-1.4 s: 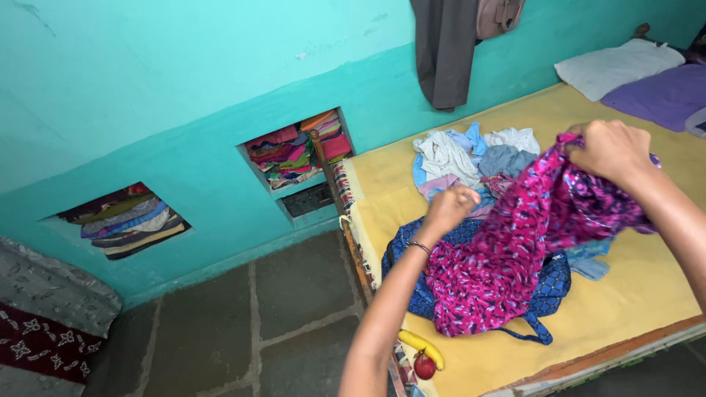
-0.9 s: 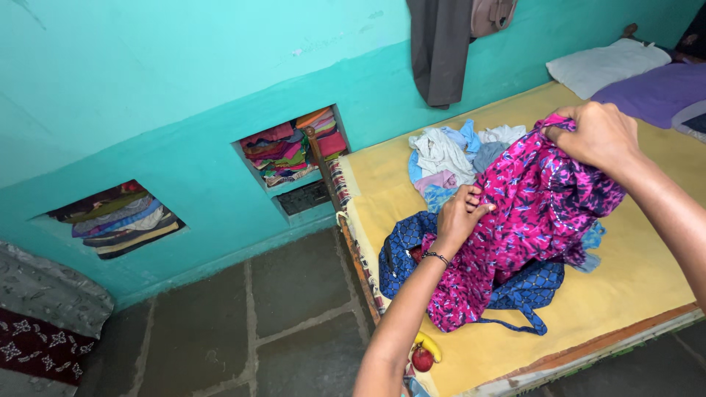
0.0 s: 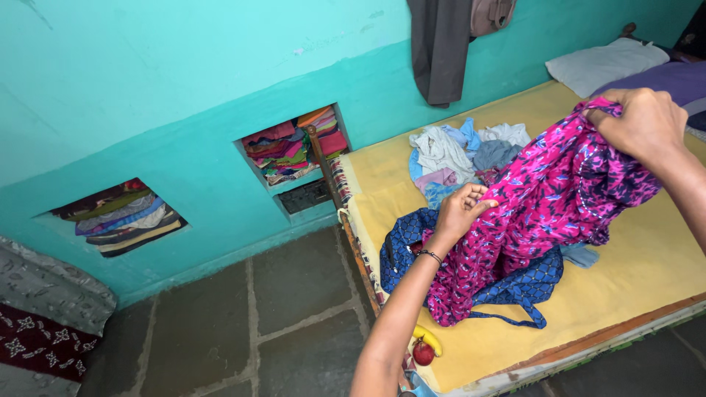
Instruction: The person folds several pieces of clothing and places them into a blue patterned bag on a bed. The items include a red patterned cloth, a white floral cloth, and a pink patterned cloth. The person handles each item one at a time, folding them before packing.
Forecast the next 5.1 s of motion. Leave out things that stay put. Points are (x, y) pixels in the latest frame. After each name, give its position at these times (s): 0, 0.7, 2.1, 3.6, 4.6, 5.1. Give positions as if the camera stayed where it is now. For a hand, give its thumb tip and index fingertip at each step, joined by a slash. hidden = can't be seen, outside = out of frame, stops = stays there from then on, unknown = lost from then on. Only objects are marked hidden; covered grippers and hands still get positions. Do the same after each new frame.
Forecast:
pink patterned dress: (535, 204) (489, 210) (468, 200) (452, 221) (463, 231) (459, 207)
left hand: (493, 203)/(487, 193) (405, 120)/(399, 121) (377, 176)/(363, 163) (406, 134)/(391, 153) (429, 172)/(452, 176) (414, 115)/(414, 114)
right hand: (588, 116)/(601, 107) (576, 188)/(557, 169) (579, 93)/(578, 74) (549, 194)/(540, 189) (556, 142)/(555, 132) (597, 113)/(595, 114)

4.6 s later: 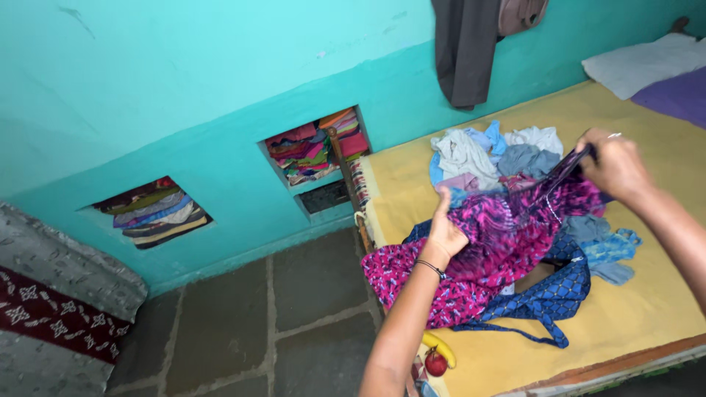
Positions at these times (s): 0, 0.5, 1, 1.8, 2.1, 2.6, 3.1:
pink patterned dress: (480, 248) (476, 224) (463, 218) (453, 228) (473, 210) (499, 193) (516, 187)
left hand: (446, 185)/(470, 190) (429, 128)/(429, 127) (398, 118)/(362, 139) (472, 123)/(454, 121) (444, 180)/(436, 179) (407, 194)/(406, 182) (442, 200)/(446, 177)
right hand: (587, 158)/(587, 147) (635, 128)/(633, 128) (599, 152)/(604, 144) (457, 155)/(457, 144) (519, 91)/(511, 88) (575, 58)/(567, 53) (606, 54)/(596, 41)

